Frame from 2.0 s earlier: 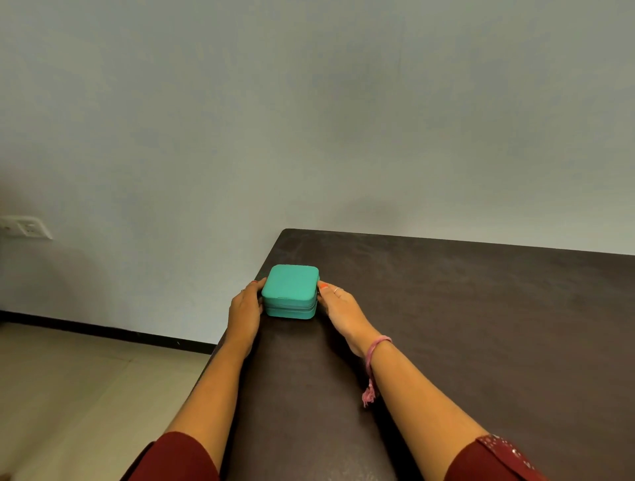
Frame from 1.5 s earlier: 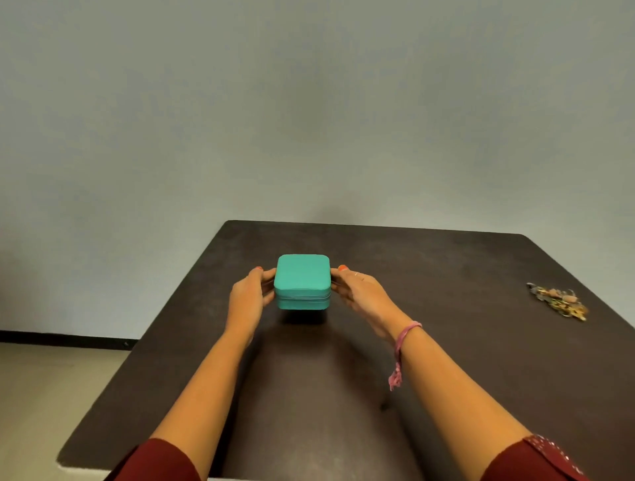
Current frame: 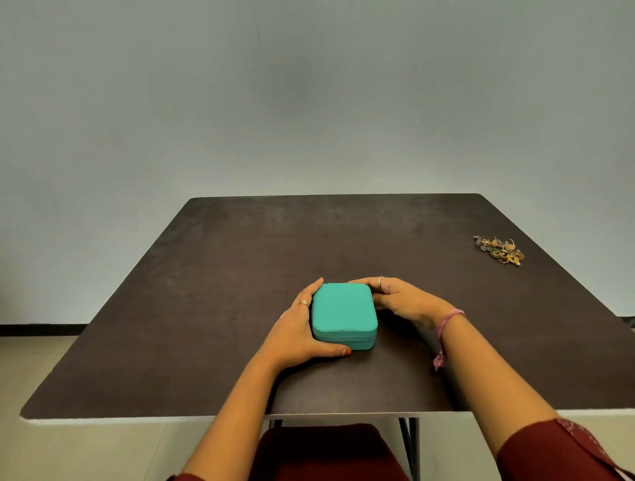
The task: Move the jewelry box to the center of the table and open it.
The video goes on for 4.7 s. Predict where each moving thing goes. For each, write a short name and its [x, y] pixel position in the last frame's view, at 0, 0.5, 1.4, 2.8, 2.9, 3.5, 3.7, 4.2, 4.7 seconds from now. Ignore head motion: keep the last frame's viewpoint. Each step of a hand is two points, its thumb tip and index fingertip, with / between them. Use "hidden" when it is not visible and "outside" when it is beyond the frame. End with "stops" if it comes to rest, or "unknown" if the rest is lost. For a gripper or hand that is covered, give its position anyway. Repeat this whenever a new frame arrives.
left hand: [350, 352]/[323, 278] [350, 352]/[323, 278] [348, 352]/[323, 278] [362, 348]/[342, 350] [351, 342]/[340, 348] [301, 318]/[299, 323] [306, 294]/[304, 295] [309, 286]/[309, 266] [302, 289]/[308, 267]
right hand: [367, 300]/[346, 288] [361, 287]/[349, 290] [388, 319]/[375, 319] [359, 294]/[354, 279] [358, 295]/[353, 279] [359, 295]/[354, 278] [359, 296]/[354, 278] [354, 298]/[350, 277] [363, 337]/[352, 285]

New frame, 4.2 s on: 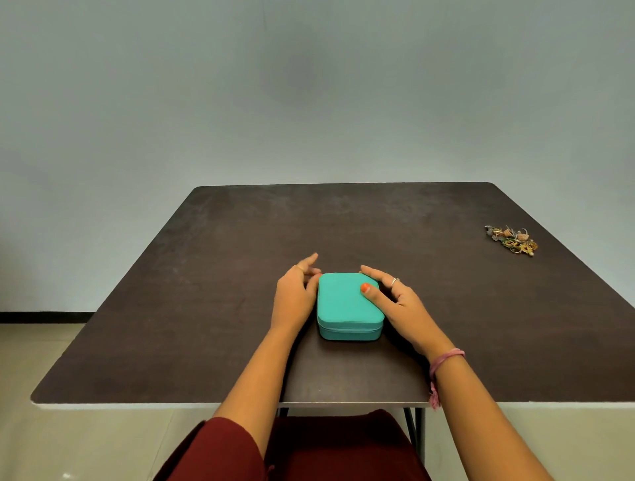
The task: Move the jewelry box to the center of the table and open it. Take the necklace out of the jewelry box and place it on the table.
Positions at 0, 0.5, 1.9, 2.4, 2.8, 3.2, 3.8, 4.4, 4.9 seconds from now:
teal jewelry box: [350, 305] [350, 305] [338, 287] stops
gold necklace with ring pendant: hidden hidden [353, 294] [351, 291] [350, 281] [354, 268] [380, 246] [442, 235] [469, 238]
left hand: [316, 274]/[316, 254] [309, 277]/[315, 255] [309, 276]/[320, 250] [307, 277]/[318, 251] [307, 276]/[317, 254] [298, 273]/[310, 254] [297, 265]/[309, 251] [376, 301]/[381, 257] [416, 311]/[419, 285]
right hand: [362, 286]/[359, 265] [371, 326]/[360, 273] [355, 248]/[360, 244] [353, 245]/[357, 250] [355, 229]/[359, 229] [361, 210]/[361, 212] [399, 165]/[395, 171] [446, 126]/[445, 132] [471, 114]/[465, 123]

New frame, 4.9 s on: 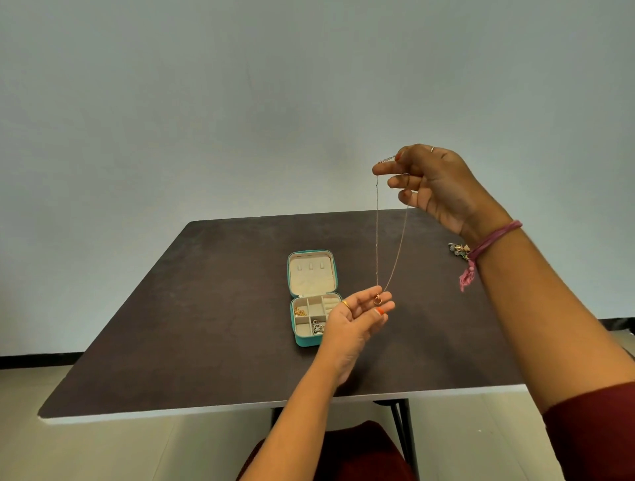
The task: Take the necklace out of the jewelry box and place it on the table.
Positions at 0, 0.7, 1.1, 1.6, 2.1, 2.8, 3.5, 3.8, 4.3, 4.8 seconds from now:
gold necklace with ring pendant: [388, 238] [391, 269] [384, 293] [370, 304] [365, 307] [363, 316] stops
silver necklace with oval pendant: [319, 326] [319, 326] [319, 326] [319, 326] [319, 326] [319, 326] [319, 326] [317, 329] [315, 328] [322, 305]
left hand: [380, 312]/[381, 290] [379, 334]/[378, 326] [381, 353]/[383, 349] [376, 360]/[380, 359] [377, 359]/[379, 358] [343, 333]/[345, 336] [291, 318]/[291, 309] [291, 318]/[290, 309] [288, 316]/[292, 312] [272, 295]/[276, 282]
right hand: [398, 155]/[393, 162] [391, 206]/[385, 196] [380, 239]/[373, 232] [362, 264]/[360, 261] [357, 277]/[355, 275] [357, 256]/[353, 259] [313, 309]/[306, 314] [311, 312]/[312, 312] [311, 313]/[314, 315] [330, 272]/[328, 273]

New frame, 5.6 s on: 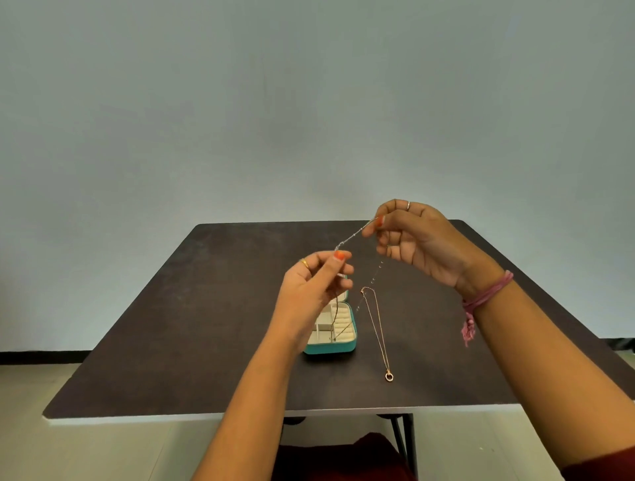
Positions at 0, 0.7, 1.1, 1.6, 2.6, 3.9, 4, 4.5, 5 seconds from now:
silver necklace with oval pendant: [352, 288] [358, 290] [368, 254] [406, 210] [461, 233] [436, 289] [431, 289] [411, 294] [407, 291]
left hand: [341, 256]/[352, 256] [361, 215]/[350, 173] [353, 223]/[353, 215] [368, 288]/[371, 286] [406, 334]/[411, 323] [434, 378]/[428, 370] [432, 376]/[423, 370] [433, 372]/[430, 377] [427, 369]/[421, 372]
right hand: [376, 222]/[375, 219] [364, 222]/[349, 211] [379, 159]/[369, 162] [430, 87]/[421, 85] [476, 132]/[471, 124] [409, 228]/[407, 226] [401, 236]/[400, 235] [382, 265]/[380, 267] [379, 266]/[378, 267]

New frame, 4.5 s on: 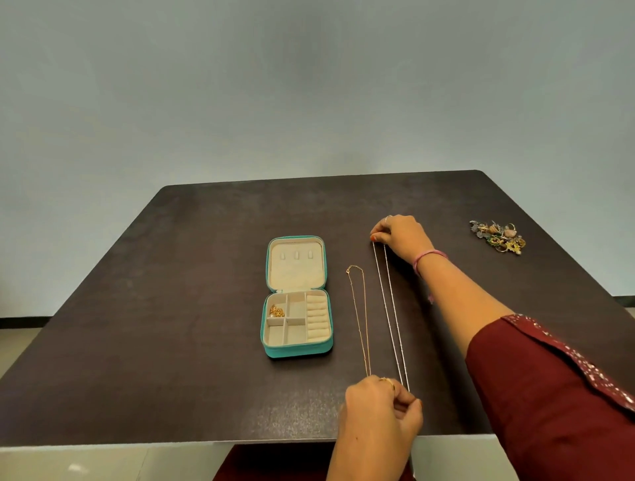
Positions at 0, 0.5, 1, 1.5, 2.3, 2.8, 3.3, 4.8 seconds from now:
gold beaded necklace with pearl: [277, 311] [277, 311] [277, 311] [277, 311] [275, 312] [274, 313] [278, 295] [356, 231]
left hand: [425, 392]/[421, 393] [418, 385]/[412, 383] [398, 368]/[394, 375] [269, 321]/[249, 299] [261, 327]/[258, 305] [262, 326]/[259, 305] [252, 302]/[246, 277] [250, 175]/[258, 175]
right hand: [375, 236]/[372, 238] [371, 237]/[371, 237] [378, 229]/[375, 228] [303, 262]/[301, 262] [263, 307]/[270, 303] [268, 310]/[278, 308] [289, 259]/[290, 255] [484, 224]/[458, 223]

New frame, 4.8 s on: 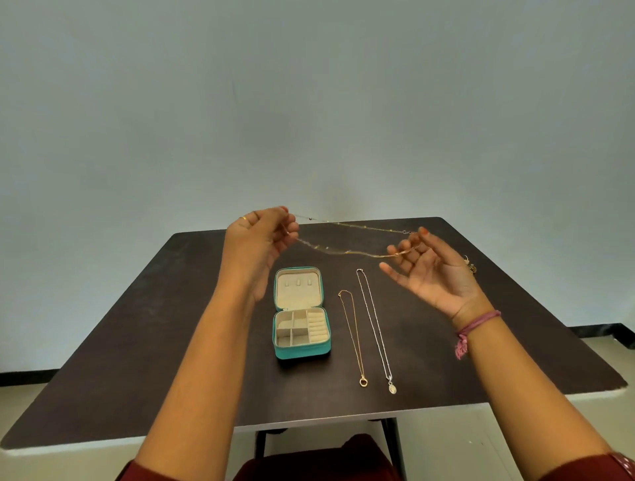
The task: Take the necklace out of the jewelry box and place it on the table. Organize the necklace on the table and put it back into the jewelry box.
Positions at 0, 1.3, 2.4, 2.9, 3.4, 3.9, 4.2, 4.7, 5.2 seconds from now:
gold beaded necklace with pearl: [349, 239] [414, 310] [408, 334] [408, 336] stops
left hand: [282, 210]/[287, 210] [412, 362]/[410, 363] [428, 384]/[424, 385] [429, 376]/[423, 384] [430, 374]/[424, 377] [412, 361]/[410, 362] [325, 325]/[327, 326] [292, 324]/[296, 331] [292, 323]/[299, 330]
right hand: [423, 235]/[411, 239] [417, 260]/[412, 260] [393, 290]/[389, 291] [390, 294]/[386, 294] [389, 294]/[385, 291] [396, 288]/[389, 288] [415, 280]/[405, 277] [406, 278]/[399, 277] [349, 284]/[346, 286]

